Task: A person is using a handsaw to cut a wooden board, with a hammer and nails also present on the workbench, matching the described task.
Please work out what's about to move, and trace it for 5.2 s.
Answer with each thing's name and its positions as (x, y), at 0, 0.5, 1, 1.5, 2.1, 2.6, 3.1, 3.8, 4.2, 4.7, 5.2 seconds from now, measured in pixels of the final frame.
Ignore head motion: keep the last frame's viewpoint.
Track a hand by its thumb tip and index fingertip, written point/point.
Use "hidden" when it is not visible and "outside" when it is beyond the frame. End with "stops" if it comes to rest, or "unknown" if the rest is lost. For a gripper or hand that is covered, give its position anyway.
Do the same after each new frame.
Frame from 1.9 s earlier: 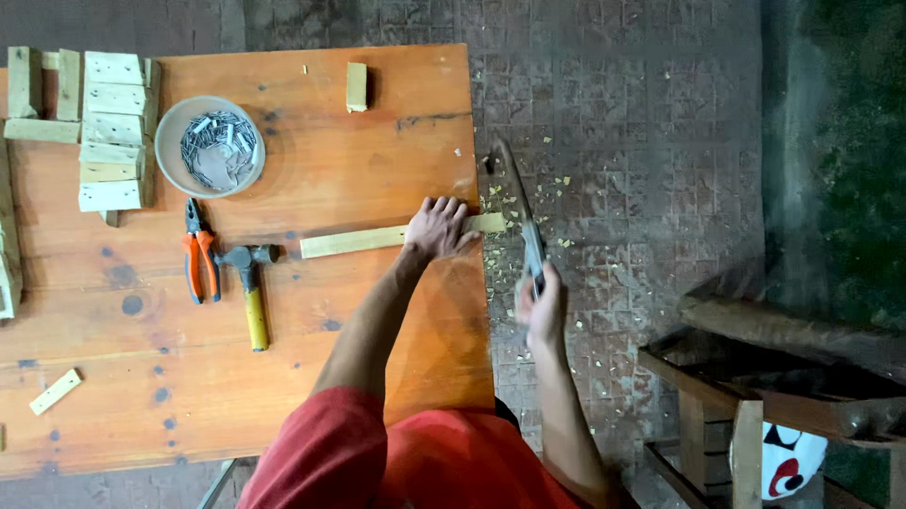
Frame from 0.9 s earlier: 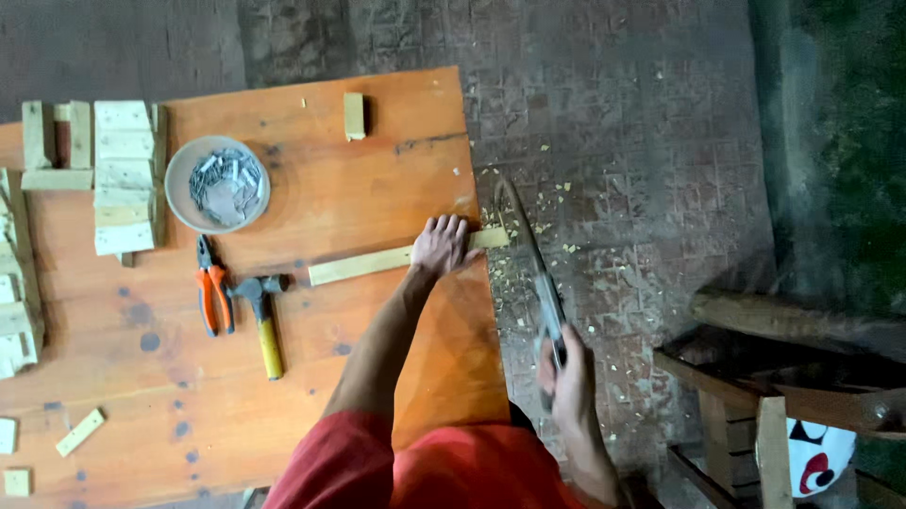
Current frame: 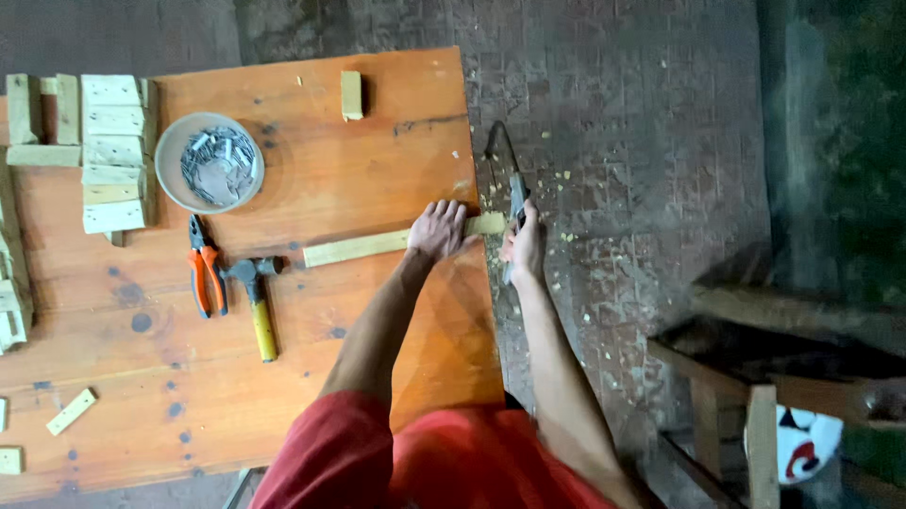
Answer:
hacksaw with grey handle: (517, 188) (510, 180) (523, 208) (534, 243) (539, 253) (533, 232) (519, 197) (534, 233) (517, 182) (525, 197) (538, 248)
left hand: (476, 243)/(458, 217) (470, 238)/(457, 214) (473, 243)/(459, 218) (460, 250)/(459, 220) (453, 247)/(440, 226) (452, 247)/(441, 219) (450, 249)/(440, 222) (450, 242)/(440, 219) stops
right hand: (528, 198)/(510, 234) (524, 184)/(507, 223) (512, 230)/(507, 249) (525, 287)/(523, 324) (526, 299)/(527, 344) (521, 280)/(519, 303) (509, 233)/(509, 253) (519, 287)/(520, 307) (507, 220)/(506, 234) (515, 238)/(515, 255) (520, 301)/(521, 327)

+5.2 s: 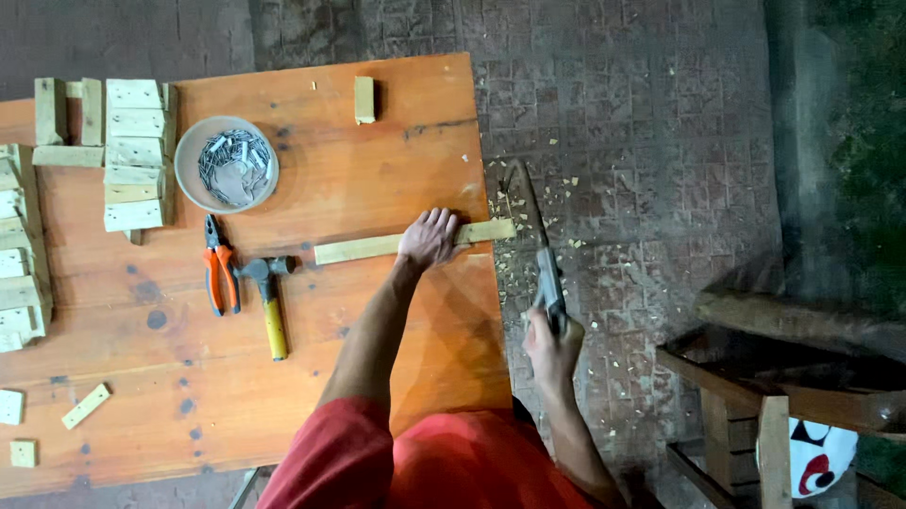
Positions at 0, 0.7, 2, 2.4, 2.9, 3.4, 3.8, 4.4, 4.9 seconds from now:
hacksaw with grey handle: (545, 254) (533, 223) (532, 206) (557, 259) (520, 196) (530, 220) (552, 278) (537, 216) (538, 226)
right hand: (527, 307)/(528, 332) (517, 270)/(521, 293) (523, 234)/(523, 254) (549, 301)/(557, 334) (511, 207)/(514, 224) (517, 269)/(522, 271) (546, 342)/(552, 381) (516, 259)/(521, 271) (524, 271)/(529, 285)

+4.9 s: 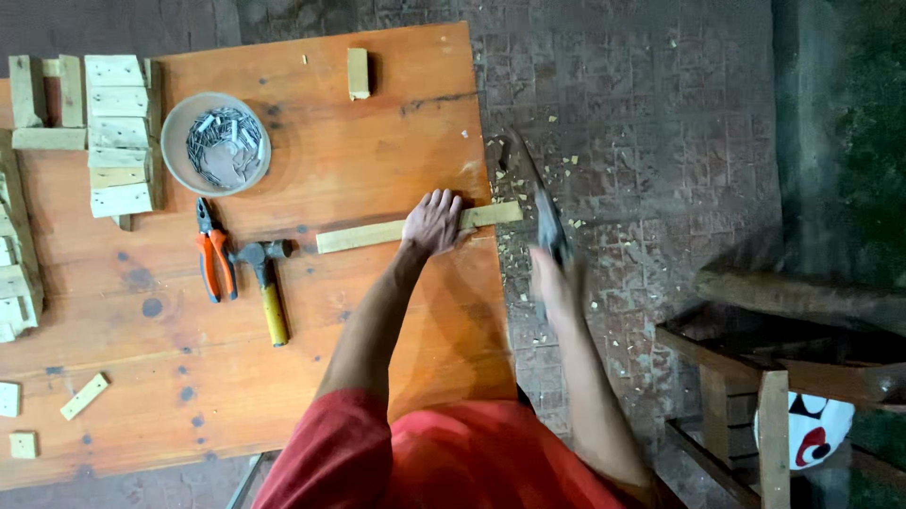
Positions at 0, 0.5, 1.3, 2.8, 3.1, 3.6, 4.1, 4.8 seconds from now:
hacksaw with grey handle: (544, 204) (532, 213) (531, 168) (526, 171) (527, 155) (551, 228) (524, 160) (541, 192)
left hand: (469, 237)/(454, 208) (465, 230)/(452, 199) (468, 232)/(454, 202) (469, 227)/(448, 197) (464, 219)/(446, 192) (463, 229)/(449, 202) (462, 231)/(451, 204) (468, 238)/(451, 211)
right hand: (529, 250)/(534, 265) (518, 270)/(521, 286) (522, 215)/(528, 221) (514, 215)/(521, 229) (523, 196)/(523, 210) (541, 283)/(546, 309) (510, 199)/(518, 199) (530, 222)/(531, 242)

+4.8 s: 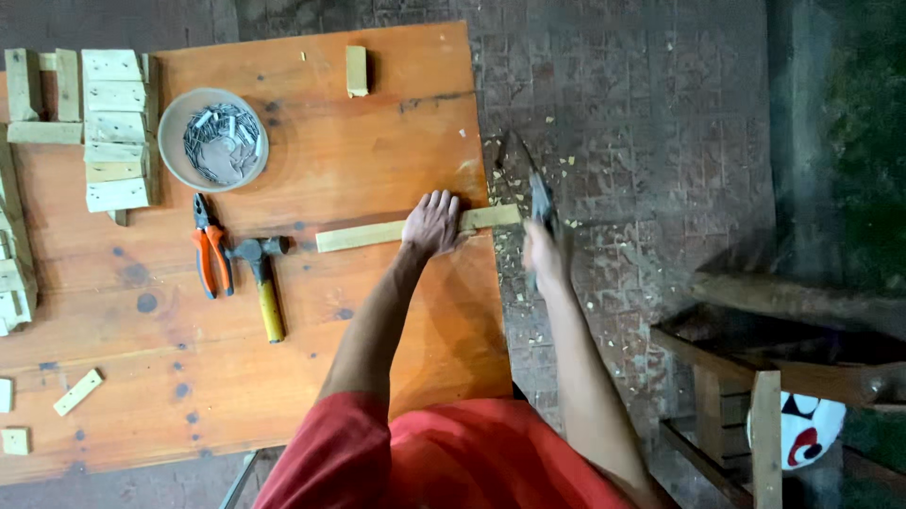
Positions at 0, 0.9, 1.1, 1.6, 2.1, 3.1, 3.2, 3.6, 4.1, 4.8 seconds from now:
hacksaw with grey handle: (539, 191) (547, 219) (528, 166) (546, 252) (527, 171) (523, 158) (528, 173) (550, 240) (543, 215) (516, 183)
left hand: (466, 236)/(450, 210) (467, 241)/(449, 209) (464, 238)/(448, 204) (463, 227)/(450, 203) (468, 232)/(452, 210) (464, 231)/(450, 201) (465, 233)/(449, 202) (466, 228)/(449, 200) (451, 217)/(444, 203) (462, 230)/(452, 211)
right hand: (528, 221)/(529, 240) (534, 267)/(541, 294) (517, 179)/(519, 196) (533, 314)/(533, 348) (518, 187)/(520, 199) (510, 194)/(514, 202) (519, 207)/(519, 217) (537, 298)/(543, 321) (536, 249)/(544, 285) (506, 203)/(512, 222)

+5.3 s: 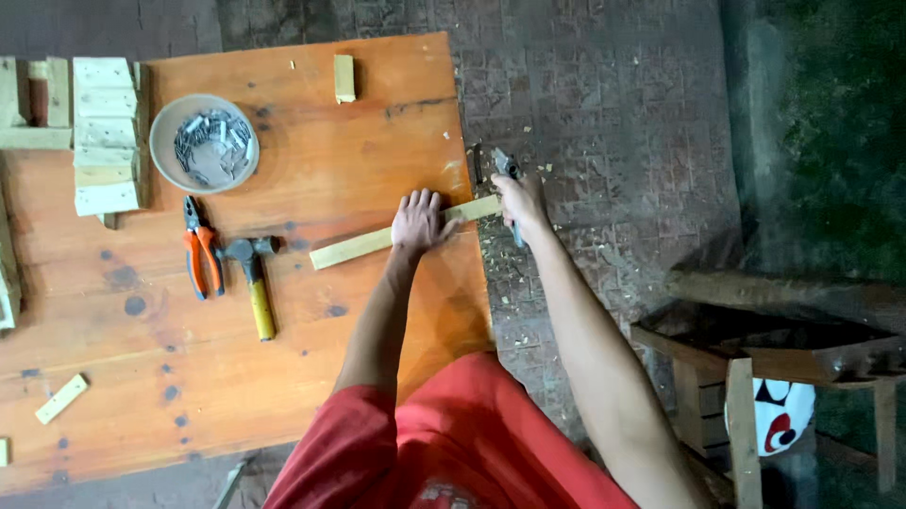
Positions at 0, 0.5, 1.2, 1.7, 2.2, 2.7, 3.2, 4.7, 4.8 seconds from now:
hacksaw with grey handle: (503, 167) (525, 188) (508, 178) (535, 232) (508, 174) (534, 242) (509, 172) (507, 156) (508, 155)
right hand: (496, 177)/(500, 195) (517, 204)/(522, 224) (500, 215)/(502, 226) (527, 279)/(534, 306) (499, 209)/(504, 223) (525, 299)/(535, 335) (502, 200)/(506, 216) (520, 175)/(504, 214) (520, 176)/(506, 213)

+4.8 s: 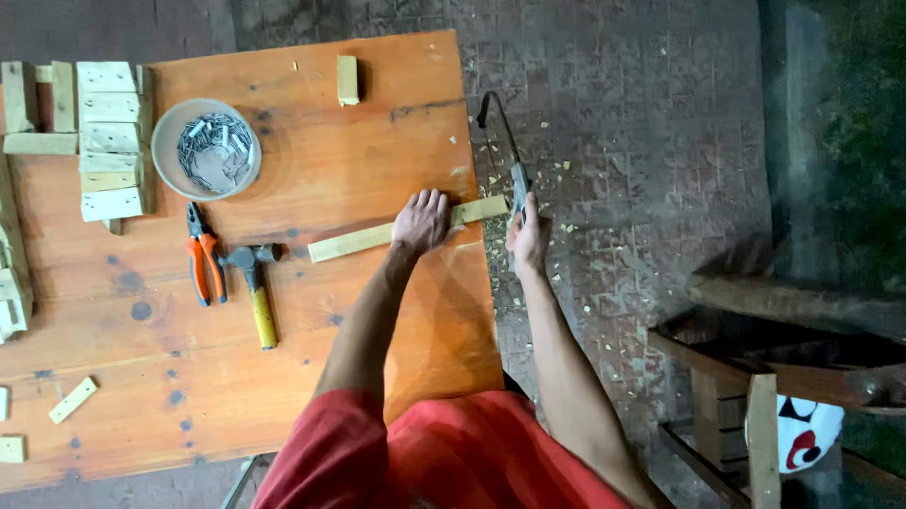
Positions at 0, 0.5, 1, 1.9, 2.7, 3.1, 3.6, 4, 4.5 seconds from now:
hacksaw with grey handle: (518, 170) (535, 249) (522, 182) (531, 227) (531, 240) (523, 166) (528, 206) (527, 214) (523, 240)
left hand: (454, 229)/(440, 209) (455, 231)/(440, 206) (457, 231)/(440, 203) (449, 217)/(440, 201) (453, 230)/(439, 200) (455, 223)/(440, 199) (451, 220)/(441, 190) (454, 216)/(437, 193) (463, 228)/(436, 210)
right hand: (530, 192)/(515, 230) (556, 295)/(534, 335) (534, 216)/(514, 253) (546, 276)/(525, 313) (548, 297)/(528, 334) (536, 200)/(514, 236) (538, 254)/(528, 276) (541, 257)/(521, 292) (543, 289)/(524, 329)

